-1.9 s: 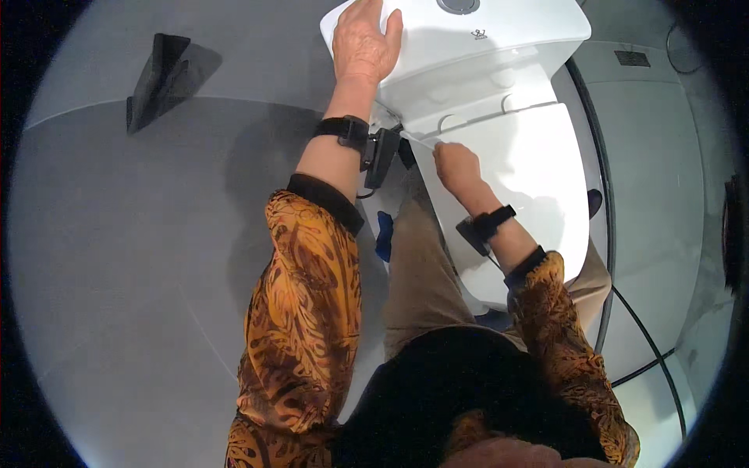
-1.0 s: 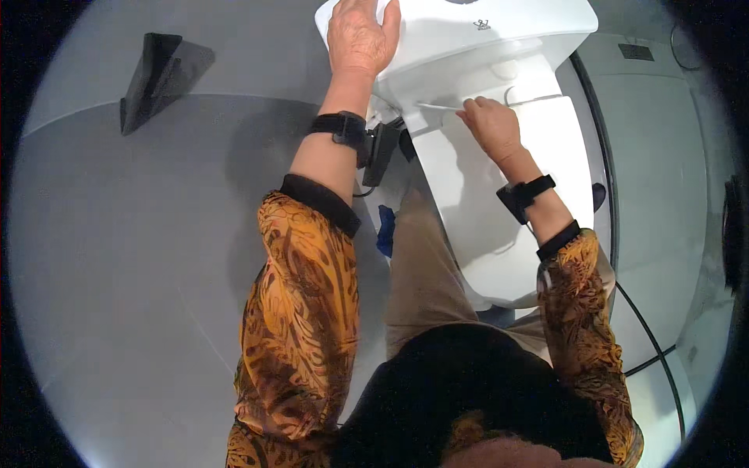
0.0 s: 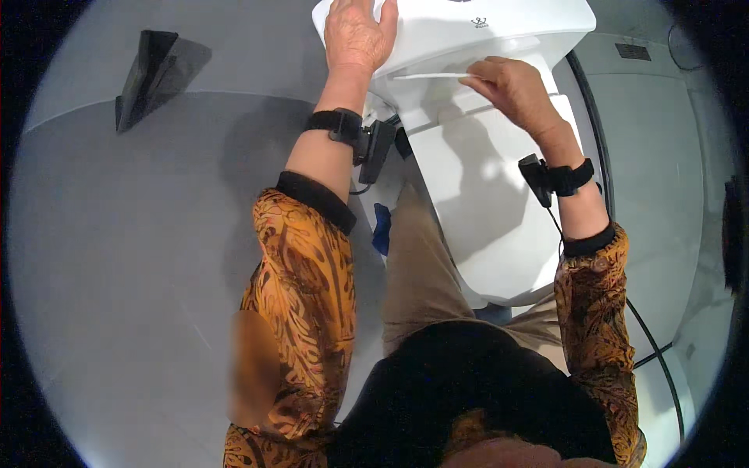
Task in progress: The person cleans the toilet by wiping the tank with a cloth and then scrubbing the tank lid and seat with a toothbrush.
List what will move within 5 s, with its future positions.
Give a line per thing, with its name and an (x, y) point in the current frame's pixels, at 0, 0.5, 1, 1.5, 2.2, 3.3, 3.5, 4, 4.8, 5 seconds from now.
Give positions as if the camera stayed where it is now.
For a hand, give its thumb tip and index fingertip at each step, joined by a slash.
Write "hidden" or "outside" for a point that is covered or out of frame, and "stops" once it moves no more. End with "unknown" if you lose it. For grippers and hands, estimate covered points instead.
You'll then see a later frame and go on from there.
white toothbrush: (445, 76) (506, 75) (569, 69) (507, 88) (477, 107) (447, 126) (482, 112) (508, 96) (523, 79) (529, 84)
left hand: outside (400, 5)/outside (396, 9)/outside (399, 5)/outside (410, 5)/outside (412, 3)/outside (411, 6)/outside (393, 22)/(376, 6) (361, 49)/(347, 35) (361, 47)/(347, 34)
right hand: (470, 80)/(479, 74) (526, 93)/(530, 90) (574, 87)/(569, 89) (509, 89)/(494, 93) (477, 104)/(469, 111) (452, 124)/(454, 128) (476, 109)/(478, 113) (502, 93)/(505, 99) (511, 80)/(509, 88) (521, 87)/(513, 93)

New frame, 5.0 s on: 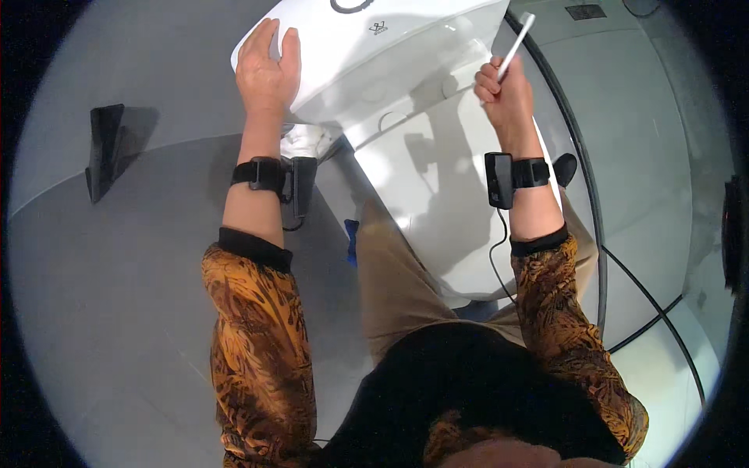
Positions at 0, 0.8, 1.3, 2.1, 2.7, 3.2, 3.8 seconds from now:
white toothbrush: (513, 50) (508, 53) (502, 65) (470, 85) (386, 124) (473, 79) (438, 91)
left hand: (294, 34)/(276, 23) (302, 39)/(284, 27) (302, 40)/(284, 26) (313, 20)/(292, 11) outside (305, 22)/(285, 14) (306, 27)/(287, 18)
right hand: (503, 55)/(495, 63) (513, 56)/(516, 72) (510, 75)/(512, 80) (479, 99)/(485, 104) (403, 122)/(413, 123) (489, 82)/(500, 83) (452, 100)/(464, 98)

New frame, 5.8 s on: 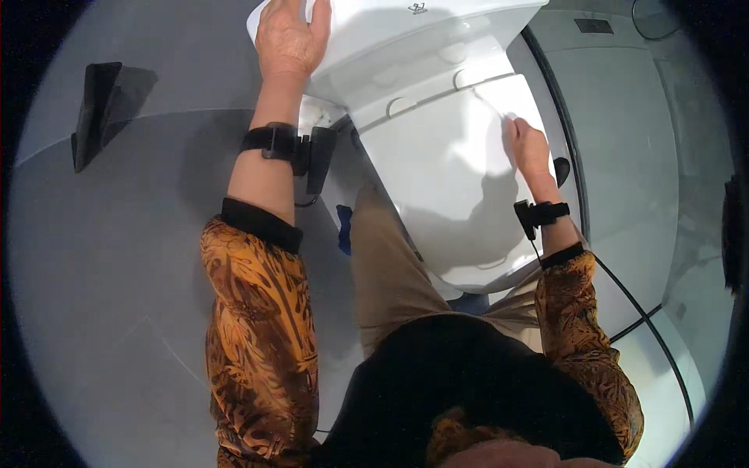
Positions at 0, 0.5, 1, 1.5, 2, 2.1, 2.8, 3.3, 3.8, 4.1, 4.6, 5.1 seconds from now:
white toothbrush: (497, 110) (499, 134) (500, 152) (492, 189) (476, 210) (492, 196) (437, 152) (388, 128) (355, 95) (327, 64) (316, 42) (370, 104)
left hand: outside outside (430, 210)/(420, 178) (438, 242)/(432, 216) (443, 247)/(438, 230) (445, 248)/(440, 233) (449, 254)/(442, 239) (451, 234)/(444, 227) (450, 236)/(443, 226) (360, 176)/(339, 153) (407, 174)/(403, 148) (412, 173)/(398, 147)
right hand: (509, 121)/(516, 130) (511, 145)/(515, 157) (507, 167)/(511, 176) (502, 200)/(506, 207) (487, 217)/(495, 221) (499, 210)/(506, 215) (451, 160)/(466, 164) (398, 142)/(411, 144) (359, 107)/(372, 117) (333, 85)/(345, 98) (320, 66)/(327, 73) (378, 113)/(393, 121)

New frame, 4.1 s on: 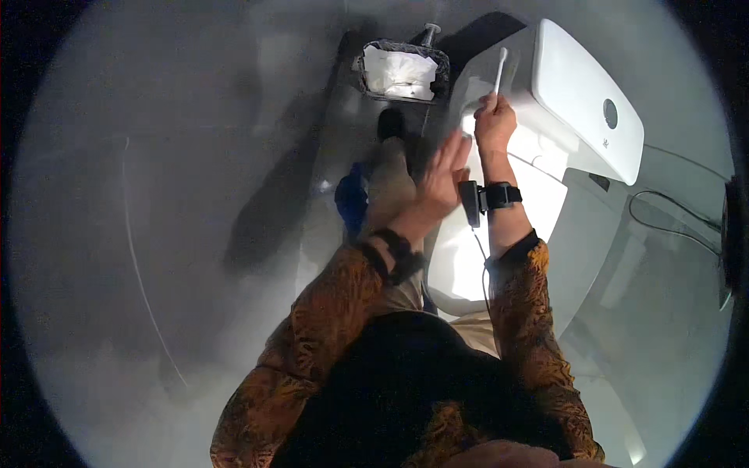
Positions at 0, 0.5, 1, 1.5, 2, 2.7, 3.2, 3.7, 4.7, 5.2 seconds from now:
white toothbrush: (499, 78) (508, 59) (478, 119) (474, 186) (486, 174) (463, 206) (479, 228) (451, 246) (453, 266) (454, 263)
left hand: (468, 170)/(467, 142) (468, 186)/(481, 168) (470, 187)/(475, 163) (463, 190)/(463, 174) (456, 228)/(461, 208) (450, 250)/(454, 232) (441, 246)/(440, 235) (432, 239)/(432, 224) (435, 217)/(434, 211) (438, 221)/(432, 228)
right hand: (489, 93)/(479, 104) (492, 72)/(485, 78) (481, 131)/(478, 142) (483, 198)/(478, 214) (486, 190)/(480, 204) (476, 219)/(472, 234) (479, 242)/(474, 252) (465, 254)/(462, 265) (465, 268)/(466, 271) (465, 268)/(466, 274)

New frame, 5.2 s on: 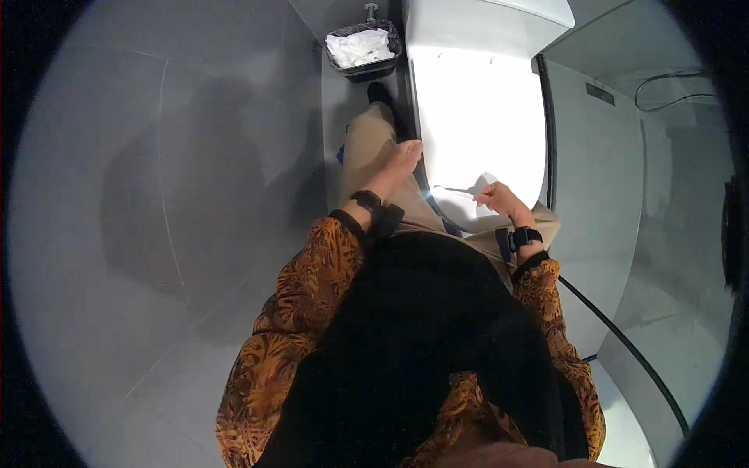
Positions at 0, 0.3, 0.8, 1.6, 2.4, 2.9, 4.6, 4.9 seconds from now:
white toothbrush: (461, 194) (463, 177) (458, 154) (481, 123) (442, 88) (470, 100) (460, 155) (501, 142)
left hand: (420, 143)/(418, 155) (433, 165)/(427, 142) (434, 172)/(431, 149) (438, 177)/(440, 155) (442, 175)/(442, 158) (439, 172)/(442, 155) (429, 173)/(430, 159) (434, 175)/(436, 160)
right hand: (475, 195)/(479, 204) (482, 182)/(484, 190) (476, 164)/(477, 173) (488, 134)/(490, 146) (457, 95)/(465, 106) (478, 104)/(481, 114) (467, 170)/(463, 180) (506, 160)/(504, 167)

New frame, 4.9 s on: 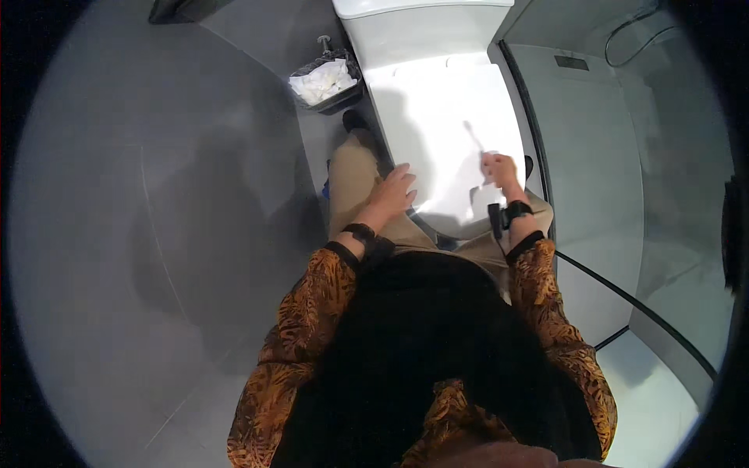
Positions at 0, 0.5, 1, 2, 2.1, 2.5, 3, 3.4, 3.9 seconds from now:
white toothbrush: (476, 140) (429, 141) (442, 164) (475, 161) (507, 164) (461, 173) (447, 182) (441, 178) (495, 168)
right hand: (485, 157)/(485, 165) (444, 150)/(445, 165) (453, 179)/(451, 187) (485, 176)/(482, 185) (506, 176)/(499, 182) (472, 191)/(470, 197) (462, 193)/(463, 202) (456, 190)/(456, 198) (498, 181)/(494, 190)

